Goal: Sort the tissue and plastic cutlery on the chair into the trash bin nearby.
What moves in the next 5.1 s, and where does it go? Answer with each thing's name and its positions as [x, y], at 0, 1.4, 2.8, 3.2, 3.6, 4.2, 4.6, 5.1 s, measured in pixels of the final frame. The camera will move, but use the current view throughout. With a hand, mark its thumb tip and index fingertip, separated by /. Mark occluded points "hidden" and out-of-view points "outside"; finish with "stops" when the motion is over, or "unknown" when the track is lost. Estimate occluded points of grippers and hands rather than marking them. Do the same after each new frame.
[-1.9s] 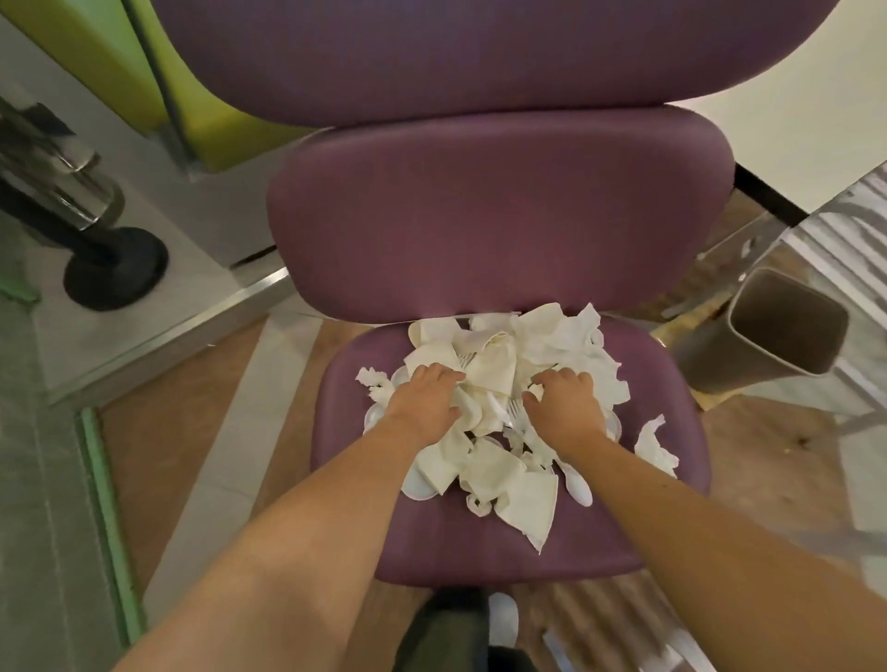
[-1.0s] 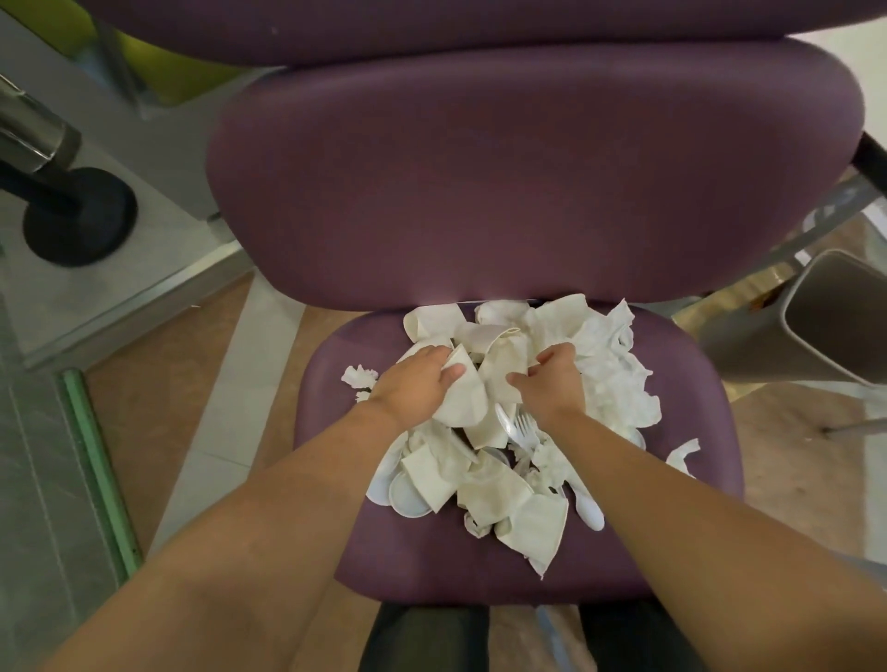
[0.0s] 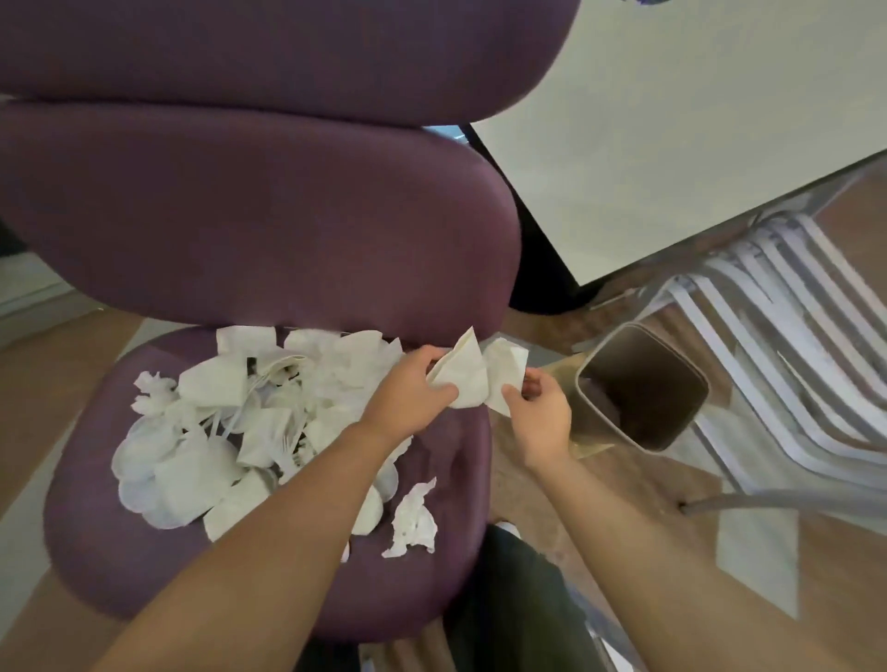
flattened paper cup: [462, 370] [614, 436] hidden hidden hidden hidden hidden hidden
crumpled tissue wad: [412, 520] [412, 520] [412, 520] [412, 520] [395, 506] [372, 467] [345, 486] [324, 467]
left hand: [451, 387]/[455, 363] [452, 385]/[450, 390] [323, 467]/[350, 457] [305, 475]/[334, 470] [393, 506]/[380, 477] [347, 473]/[371, 466] [324, 482]/[329, 457] [297, 449]/[313, 447]
right hand: [510, 384]/[518, 371] [480, 416]/[474, 411] [337, 457]/[345, 454] [407, 505]/[371, 503] [396, 492]/[397, 491] [354, 503]/[362, 462] [350, 497]/[347, 487] [338, 457]/[327, 460]

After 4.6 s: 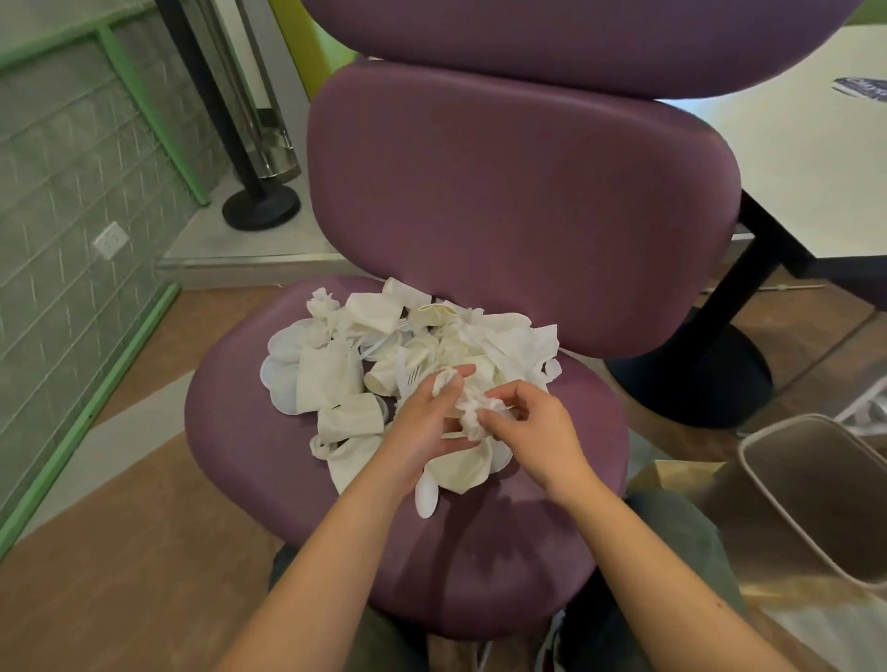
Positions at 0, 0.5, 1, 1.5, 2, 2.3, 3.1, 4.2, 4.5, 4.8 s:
crumpled tissue wad: [473, 410] [453, 392] [428, 400] [461, 372] [623, 360] [738, 401] [785, 479] hidden hidden hidden
left hand: [467, 378]/[476, 364] [449, 346]/[454, 363] [429, 355]/[433, 357] [466, 345]/[479, 331] [627, 356]/[651, 357] [754, 399]/[749, 391] [754, 464]/[745, 435] [543, 392]/[556, 384] [469, 404]/[467, 381] [458, 396]/[454, 384]
right hand: [480, 413]/[482, 399] [479, 375]/[467, 374] [473, 388]/[475, 385] [469, 376]/[460, 362] [642, 373]/[652, 360] [763, 410]/[788, 378] [823, 492]/[828, 474] [579, 426]/[574, 423] [491, 456]/[503, 444] [459, 474]/[486, 444]

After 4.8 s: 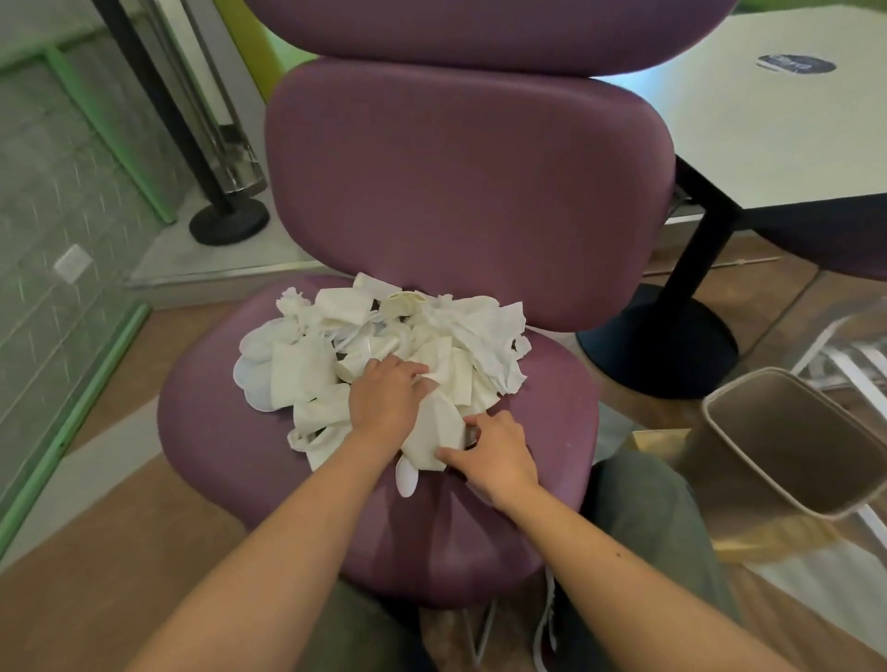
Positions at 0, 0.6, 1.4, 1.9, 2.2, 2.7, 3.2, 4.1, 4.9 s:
crushed paper cup: hidden [427, 319] [719, 358] [797, 408] [771, 445] hidden hidden hidden hidden
flattened paper cup: [435, 430] [474, 387] [760, 386] [838, 432] hidden hidden hidden hidden hidden
flattened paper cup: [446, 371] [446, 371] [446, 371] [446, 371] [446, 371] [446, 371] [446, 371] [435, 358] [562, 321]
round plastic lid: [465, 425] [465, 425] [465, 425] [465, 425] [465, 425] [465, 425] [465, 425] [465, 425] [616, 353]
left hand: [430, 374]/[425, 364] [419, 307]/[416, 303] [707, 349]/[712, 340] [794, 405]/[794, 392] [780, 408]/[767, 392] [645, 358]/[652, 352] [460, 369]/[466, 362] [433, 368]/[423, 354] [548, 325]/[539, 307]
right hand: [436, 448]/[461, 420] [496, 385]/[496, 397] [765, 405]/[781, 400] [853, 439]/[863, 436] [808, 443]/[804, 433] [674, 382]/[667, 377] [513, 389]/[507, 391] [469, 419]/[488, 412] [620, 363]/[627, 356]

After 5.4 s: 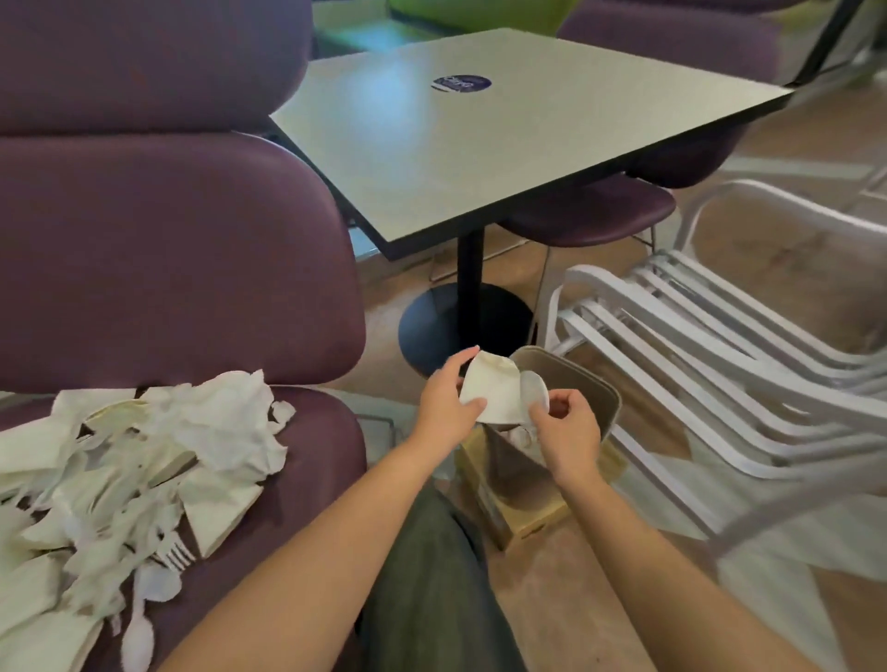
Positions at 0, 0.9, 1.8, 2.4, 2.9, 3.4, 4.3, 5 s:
round plastic lid: [532, 398] hidden [556, 444] stops
large white tissue: [222, 421] [222, 421] [222, 421] [174, 430] [160, 449] [152, 478] [132, 462] [139, 449]
left hand: [484, 401]/[476, 346] [472, 379]/[472, 373] [172, 443]/[186, 429] [191, 463]/[171, 431] [116, 449]/[113, 433] [113, 450]/[135, 456] [109, 412]/[128, 418] [131, 416]/[143, 420]
right hand: [538, 402]/[543, 398] [500, 399]/[498, 387] [208, 471]/[227, 443] [157, 410]/[151, 430] [133, 467]/[138, 446] [137, 478]/[144, 466] [127, 448]/[112, 450] [129, 458]/[139, 450]

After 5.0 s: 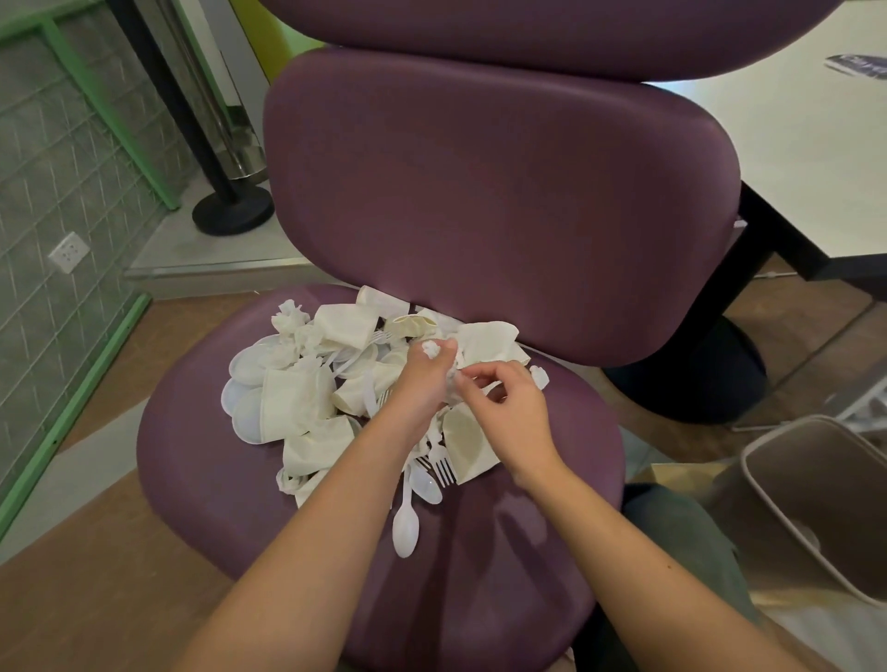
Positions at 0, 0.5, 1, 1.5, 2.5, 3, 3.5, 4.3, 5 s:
large white tissue: [446, 369] [496, 387] [480, 381] [509, 366] [798, 464] [859, 492] [783, 492] hidden hidden
small tissue scrap: [539, 377] [539, 388] [539, 399] [522, 353] hidden hidden hidden hidden hidden
round plastic lid: hidden hidden hidden hidden [521, 407] [521, 407] [521, 407] [521, 407] [554, 393]
left hand: [453, 338]/[449, 343] [497, 353]/[518, 352] [478, 354]/[502, 341] [514, 336]/[513, 361] [803, 451]/[787, 447] [765, 480]/[750, 441] [756, 468]/[736, 433] [494, 409]/[512, 388] [521, 386]/[524, 363]
right hand: [457, 377]/[462, 373] [521, 364]/[524, 365] [544, 390]/[539, 387] [524, 353]/[526, 344] [796, 474]/[812, 444] [865, 490]/[866, 481] [808, 484]/[788, 466] [563, 432]/[550, 416] [544, 390]/[555, 397]

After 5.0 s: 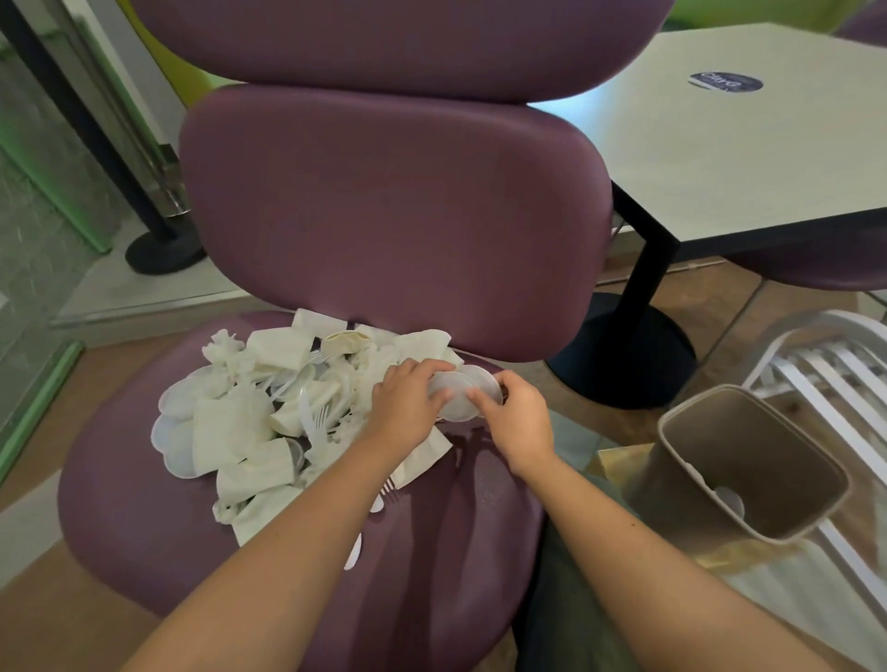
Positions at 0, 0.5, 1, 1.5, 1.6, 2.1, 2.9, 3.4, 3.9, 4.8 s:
round plastic lid: [450, 394] [578, 391] [713, 432] hidden hidden hidden hidden hidden hidden hidden
round plastic lid: [480, 389] [630, 404] [772, 456] hidden hidden hidden hidden hidden hidden hidden
white plastic fork: [387, 484] [387, 484] [387, 484] [387, 484] [387, 484] [387, 484] [387, 484] [368, 471] [483, 390] [750, 435]
flattened paper cup: [423, 454] [423, 454] [423, 454] [423, 454] [423, 454] [423, 454] [423, 454] [441, 436] [540, 402] [802, 452]
left hand: [449, 387]/[451, 365] [573, 405]/[584, 357] [717, 429]/[725, 407] [749, 444]/[735, 416] [738, 432]/[733, 414] [545, 406]/[553, 399] [374, 475]/[393, 445] [401, 442]/[398, 437] [484, 377]/[485, 359] [750, 427]/[750, 421]
right hand: [470, 387]/[481, 393] [632, 411]/[647, 392] [786, 457]/[803, 439] [756, 484]/[760, 461] [748, 475]/[748, 453] [569, 439]/[567, 426] [420, 449]/[450, 424] [452, 434]/[467, 421] [547, 417]/[566, 394] [793, 463]/[821, 448]

